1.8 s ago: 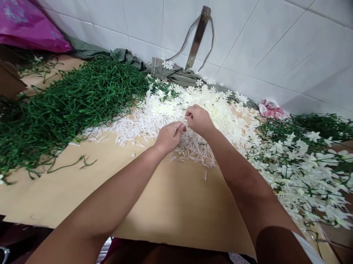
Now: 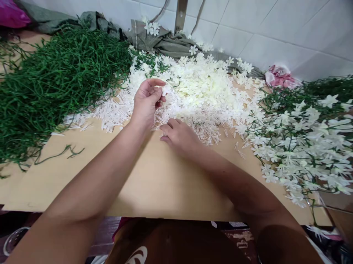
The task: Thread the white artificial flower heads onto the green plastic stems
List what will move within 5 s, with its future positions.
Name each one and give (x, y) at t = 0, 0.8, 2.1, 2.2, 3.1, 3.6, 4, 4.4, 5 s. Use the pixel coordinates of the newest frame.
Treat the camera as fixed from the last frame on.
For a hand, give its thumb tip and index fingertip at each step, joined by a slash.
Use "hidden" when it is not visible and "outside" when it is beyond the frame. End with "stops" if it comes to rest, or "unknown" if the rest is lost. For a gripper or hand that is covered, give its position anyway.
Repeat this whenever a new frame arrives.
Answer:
white artificial flower head: (164, 92) (173, 103) (179, 106) (179, 105) (181, 103) (181, 106) (182, 106) (182, 100) (191, 98)
left hand: (165, 86)/(164, 86) (174, 99)/(174, 96) (172, 102)/(177, 100) (174, 100)/(177, 97) (181, 101)/(176, 103) (143, 91)/(144, 88) (137, 83)/(137, 81) (174, 98)/(173, 96) (174, 87)/(174, 87)
right hand: (162, 137)/(161, 130) (179, 106)/(182, 110) (185, 104)/(188, 110) (184, 104)/(187, 109) (177, 107)/(181, 103) (184, 104)/(188, 108) (181, 105)/(186, 107) (184, 100)/(189, 100) (192, 95)/(197, 97)

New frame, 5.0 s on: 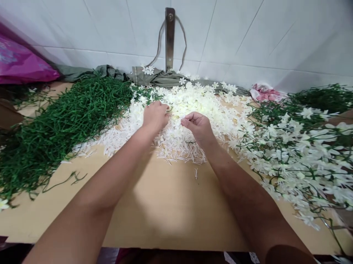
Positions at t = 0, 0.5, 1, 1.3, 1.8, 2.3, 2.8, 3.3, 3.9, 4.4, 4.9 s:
white artificial flower head: (179, 123) (187, 116) (169, 128) (180, 123) (165, 135) (159, 150) (167, 136) (166, 137) (166, 141) (167, 144) (171, 140)
green plastic stem: hidden hidden (160, 112) (166, 139) (162, 146) (153, 149) (162, 136) (162, 141) (159, 150) (158, 154) (163, 150)
left hand: (167, 113)/(167, 113) (165, 97)/(161, 101) (168, 128)/(162, 124) (161, 139)/(162, 138) (164, 138)/(162, 133) (164, 132)/(161, 130) (167, 138)/(164, 139) (168, 140)/(163, 148) (167, 145)/(162, 153) (167, 151)/(161, 156) (173, 141)/(169, 149)
right hand: (179, 121)/(184, 121) (185, 114)/(190, 115) (167, 134)/(172, 132) (177, 126)/(181, 126) (163, 140)/(168, 137) (155, 154)/(162, 150) (166, 136)/(172, 136) (165, 139)/(171, 138) (162, 148)/(170, 144) (162, 154)/(171, 146) (168, 142)/(174, 138)

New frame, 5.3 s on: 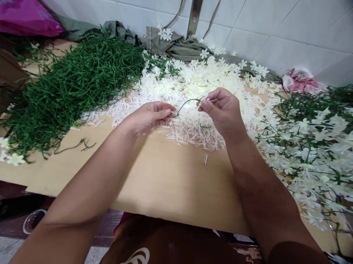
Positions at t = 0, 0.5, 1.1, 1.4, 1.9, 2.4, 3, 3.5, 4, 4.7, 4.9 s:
white artificial flower head: (174, 114) hidden hidden hidden hidden hidden hidden (173, 139) (177, 137) (179, 134) (179, 134)
green plastic stem: (186, 103) (153, 97) (144, 117) (159, 114) (164, 114) (168, 120) (163, 125) (162, 134) (164, 134) (167, 132) (167, 132)
white artificial flower head: hidden hidden (174, 119) (180, 115) (177, 116) (178, 113) (178, 116) (180, 113) stops
left hand: (175, 111)/(174, 110) (136, 81)/(139, 72) (156, 96)/(152, 107) (169, 120)/(166, 118) (172, 115)/(169, 117) (177, 116)/(174, 118) (172, 107)/(171, 115) (178, 111)/(174, 121) stops
right hand: (199, 103)/(206, 102) (181, 140)/(185, 140) (179, 120)/(179, 122) (187, 113)/(187, 113) (182, 115)/(182, 117) (182, 117)/(183, 120) (180, 116)/(186, 117) stops

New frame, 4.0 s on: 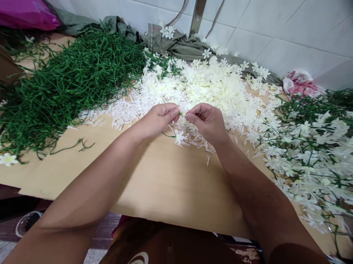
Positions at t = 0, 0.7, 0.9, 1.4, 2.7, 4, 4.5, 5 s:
white artificial flower head: (180, 138) (182, 135) (181, 135) (183, 135) (191, 134) (190, 131) (188, 133) (190, 134)
green plastic stem: (167, 134) (170, 133) (169, 133) (174, 133) (182, 134) (181, 130) (178, 132) (182, 131)
left hand: (182, 110)/(175, 121) (183, 111)/(176, 122) (182, 110)/(175, 121) (182, 112)/(175, 122) (183, 115)/(180, 125) (185, 110)/(182, 122) (186, 114)/(177, 125) (193, 116)/(177, 126)
right hand: (182, 116)/(188, 117) (182, 116)/(189, 117) (182, 115)/(189, 117) (182, 117)/(187, 118) (182, 117)/(188, 118) (183, 118)/(189, 116) (184, 120)/(188, 119) (182, 124)/(187, 122)

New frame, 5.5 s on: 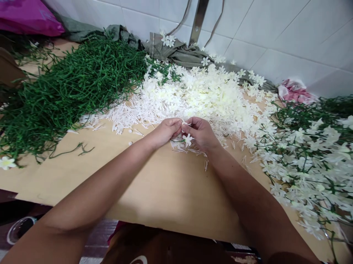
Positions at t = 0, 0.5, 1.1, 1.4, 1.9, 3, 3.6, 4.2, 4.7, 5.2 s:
white artificial flower head: hidden hidden hidden hidden hidden hidden hidden (191, 119) (185, 120) (174, 113)
left hand: (188, 122)/(176, 131) (187, 118)/(176, 129) (190, 118)/(173, 130) (189, 119)/(173, 130) (191, 121)/(174, 132) (188, 122)/(188, 133) (188, 126)/(187, 135) (190, 118)/(187, 120) (186, 113)/(181, 118) (179, 107)/(172, 111)
right hand: (179, 127)/(185, 127) (181, 126)/(186, 126) (179, 128)/(185, 127) (181, 126)/(186, 128) (182, 128)/(185, 127) (302, 116)/(309, 118) (173, 98)/(170, 96) (196, 117)/(191, 119) (190, 115)/(184, 119) (184, 130)/(183, 130)

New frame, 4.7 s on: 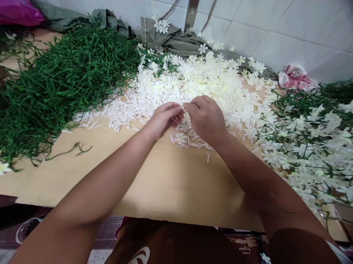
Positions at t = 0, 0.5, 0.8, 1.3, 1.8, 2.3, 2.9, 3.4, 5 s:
white artificial flower head: (185, 114) (173, 107) (175, 109) (185, 115) (184, 116) (185, 116) (185, 117) (187, 115) (190, 120)
left hand: (186, 105)/(181, 112) (178, 101)/(171, 104) (176, 105)/(172, 106) (180, 112)/(178, 112) (182, 113)/(180, 114) (181, 113)/(180, 114) (181, 114)/(181, 115) (182, 111)/(184, 111) unknown
right hand: (190, 108)/(184, 113) (184, 124)/(183, 124) (191, 123)/(192, 123) (192, 113)/(194, 113) (188, 116)/(189, 117) (191, 117)/(190, 120) (188, 118)/(187, 120) (189, 115)/(192, 115) (190, 118)/(192, 118)

